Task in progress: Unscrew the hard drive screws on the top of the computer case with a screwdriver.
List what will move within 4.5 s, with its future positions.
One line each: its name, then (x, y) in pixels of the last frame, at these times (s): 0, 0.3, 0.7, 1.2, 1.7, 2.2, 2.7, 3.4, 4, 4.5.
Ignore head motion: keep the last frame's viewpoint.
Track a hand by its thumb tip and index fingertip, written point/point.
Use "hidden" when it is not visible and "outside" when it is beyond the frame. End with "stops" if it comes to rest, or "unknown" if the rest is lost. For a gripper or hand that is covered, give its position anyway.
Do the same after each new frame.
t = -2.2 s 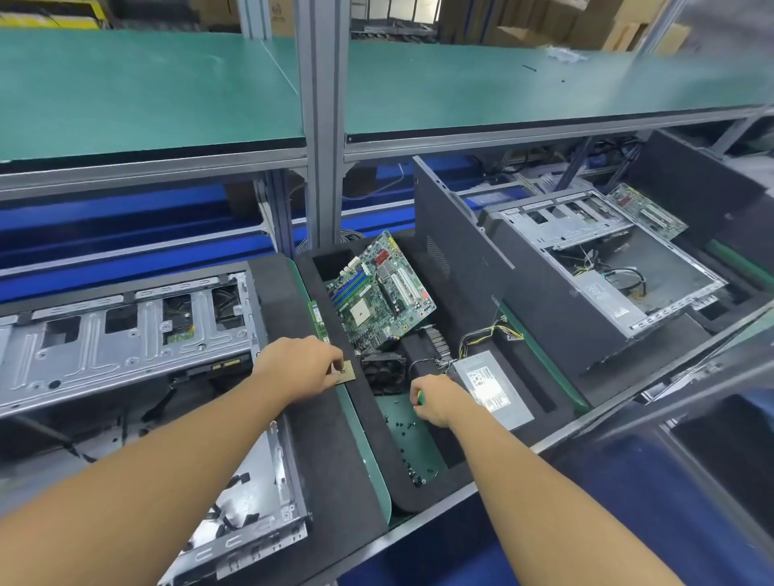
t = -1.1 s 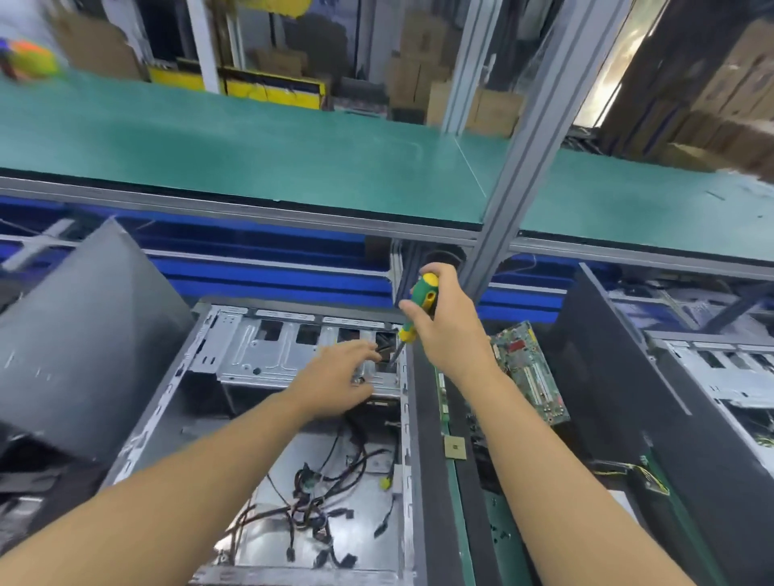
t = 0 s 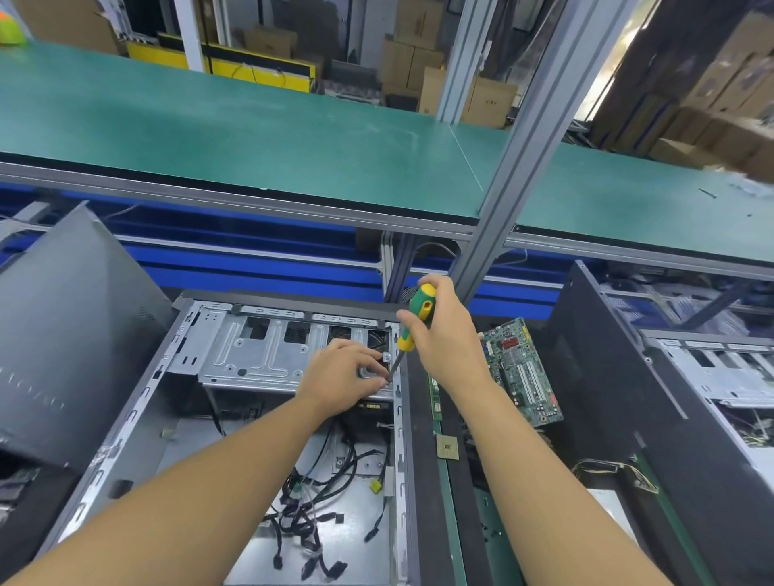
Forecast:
green and yellow screwdriver: (414, 320) (411, 321) (403, 327) (402, 328) (402, 331) (397, 337) (400, 335) (400, 336) (400, 338) (402, 342)
left hand: (387, 378)/(387, 373) (386, 378)/(387, 372) (384, 377)/(387, 370) (382, 378)/(387, 370) (382, 379)/(388, 374) (382, 379)/(387, 373) (382, 380)/(386, 375) (381, 379)/(387, 374) (392, 393)/(384, 371) (392, 402)/(385, 367)
right hand: (400, 309)/(417, 286) (388, 312)/(417, 291) (378, 320)/(404, 303) (397, 322)/(395, 311) (391, 304)/(405, 295) (380, 299)/(385, 299) (388, 319)/(394, 314) (406, 331)/(390, 322) (405, 317)/(399, 310) (388, 296)/(407, 288)

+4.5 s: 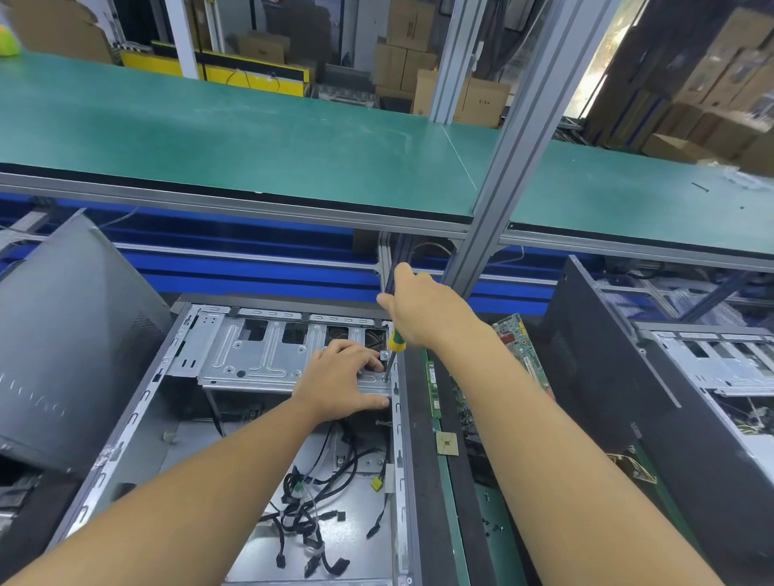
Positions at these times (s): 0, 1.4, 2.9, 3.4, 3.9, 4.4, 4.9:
right hand: (383, 294)/(402, 286) (397, 305)/(397, 299) (408, 300)/(405, 283) (381, 316)/(393, 293) (407, 317)/(389, 304) (400, 309)/(382, 297) (388, 295)/(398, 287)

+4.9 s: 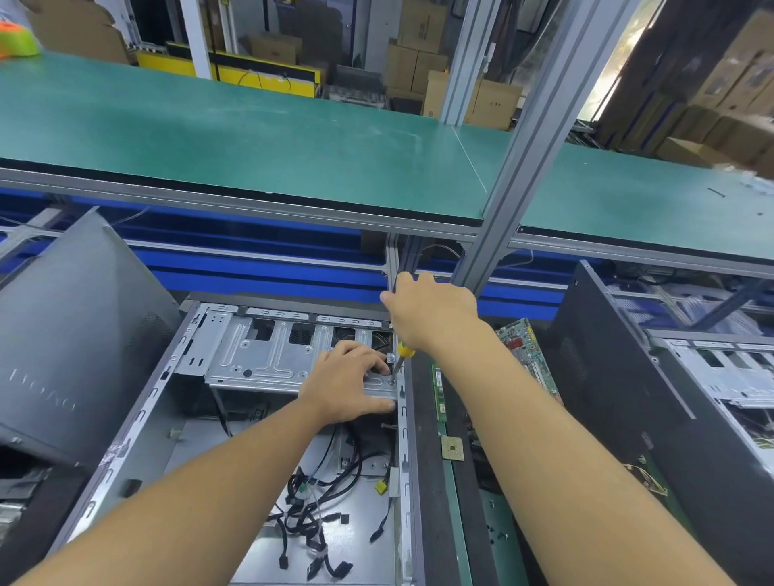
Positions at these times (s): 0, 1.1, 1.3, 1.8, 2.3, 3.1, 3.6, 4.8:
green and yellow screwdriver: (405, 350) (401, 350) (404, 352) (397, 349) (399, 350) (400, 350) (401, 348) (422, 320)
left hand: (395, 403)/(389, 370) (396, 404)/(389, 371) (395, 403)/(388, 370) (396, 403)/(388, 371) (396, 403)/(388, 370) (396, 403)/(389, 370) (397, 401)/(390, 372) (397, 358)/(394, 349)
right hand: (396, 298)/(406, 290) (396, 320)/(395, 301) (393, 298)/(405, 289) (405, 325)/(387, 308) (402, 311)/(395, 294) (396, 322)/(391, 300) (397, 313)/(393, 296) (421, 328)/(413, 313)

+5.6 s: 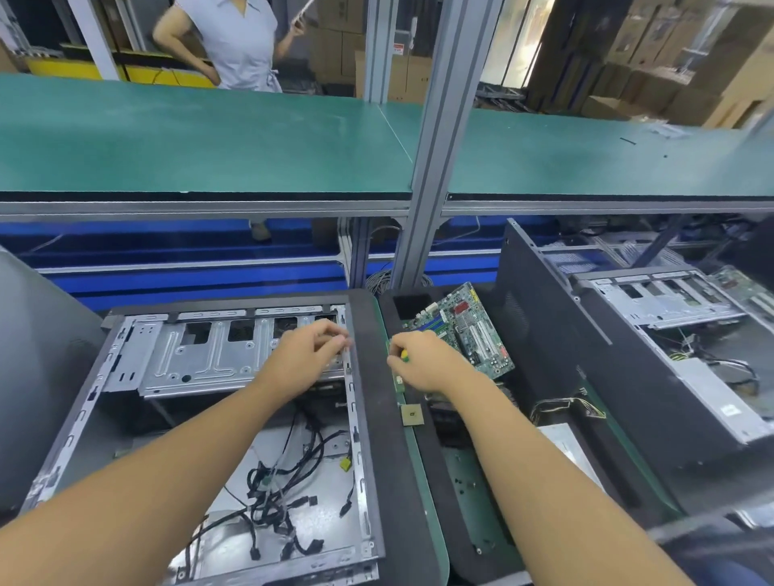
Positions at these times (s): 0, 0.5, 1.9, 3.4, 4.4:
green and yellow screwdriver: (403, 356) (467, 439) (289, 303) (274, 303) (265, 316)
left hand: (345, 340)/(351, 341) (383, 377)/(388, 366) (256, 368)/(279, 357) (273, 367)/(277, 363) (255, 365)/(273, 362)
right hand: (392, 359)/(397, 365) (483, 456)/(473, 448) (279, 290)/(287, 274) (248, 302)/(273, 280) (237, 281)/(265, 284)

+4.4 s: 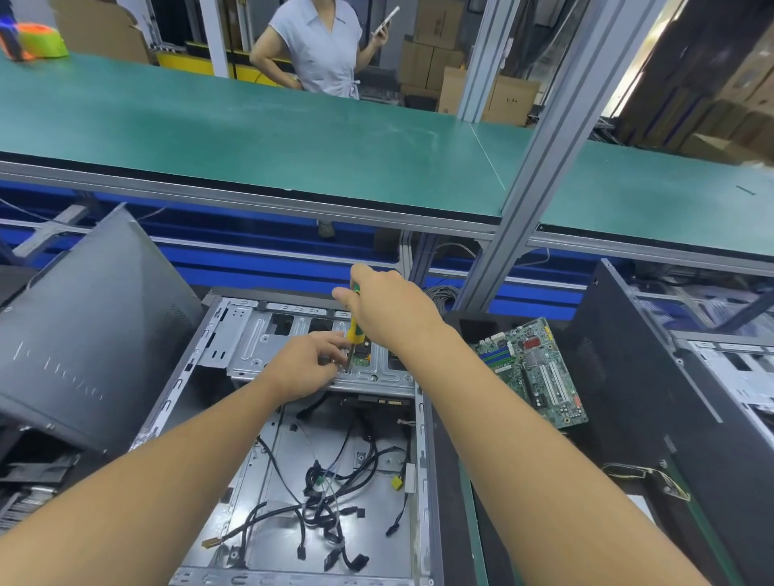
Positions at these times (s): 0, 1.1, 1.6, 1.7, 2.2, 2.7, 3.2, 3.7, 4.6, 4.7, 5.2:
left hand: (330, 366)/(346, 366) (332, 367)/(349, 371) (339, 375)/(352, 361) (345, 380)/(356, 364) (359, 394)/(353, 365) (360, 394)/(350, 365) (359, 388)/(354, 365) (342, 362)/(352, 364) (335, 364)/(353, 365) (331, 365)/(354, 363) (344, 370)/(355, 369)
right hand: (339, 286)/(361, 292) (346, 304)/(335, 303) (343, 290)/(354, 288) (349, 294)/(354, 279) (335, 285)/(363, 276) (340, 305)/(350, 284) (346, 304)/(343, 297) (340, 280)/(359, 294) (339, 284)/(352, 296) (341, 289)/(352, 290) (329, 279)/(368, 273)

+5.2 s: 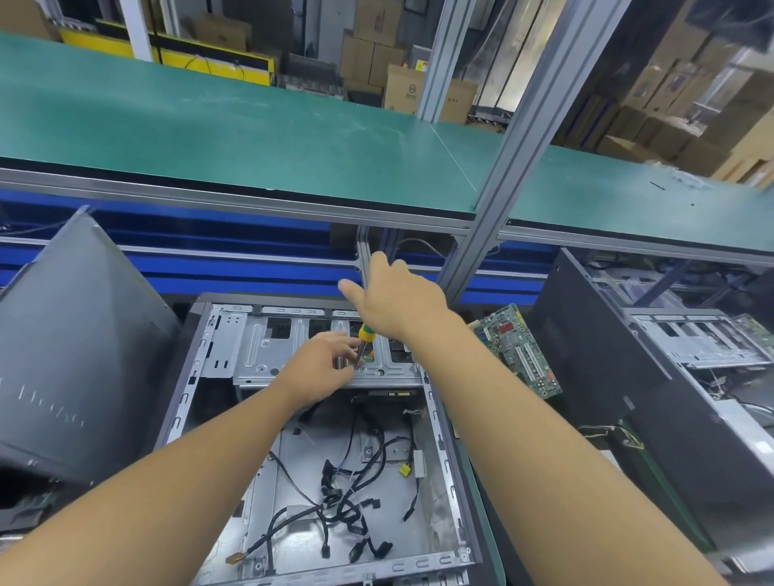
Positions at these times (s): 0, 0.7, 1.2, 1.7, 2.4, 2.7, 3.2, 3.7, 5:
right hand: (345, 279)/(377, 271) (352, 280)/(372, 274) (358, 285)/(371, 275) (353, 298)/(361, 285) (365, 304)/(360, 282) (344, 283)/(362, 279) (344, 292)/(358, 275) (352, 304)/(356, 289) (367, 295)/(363, 279)

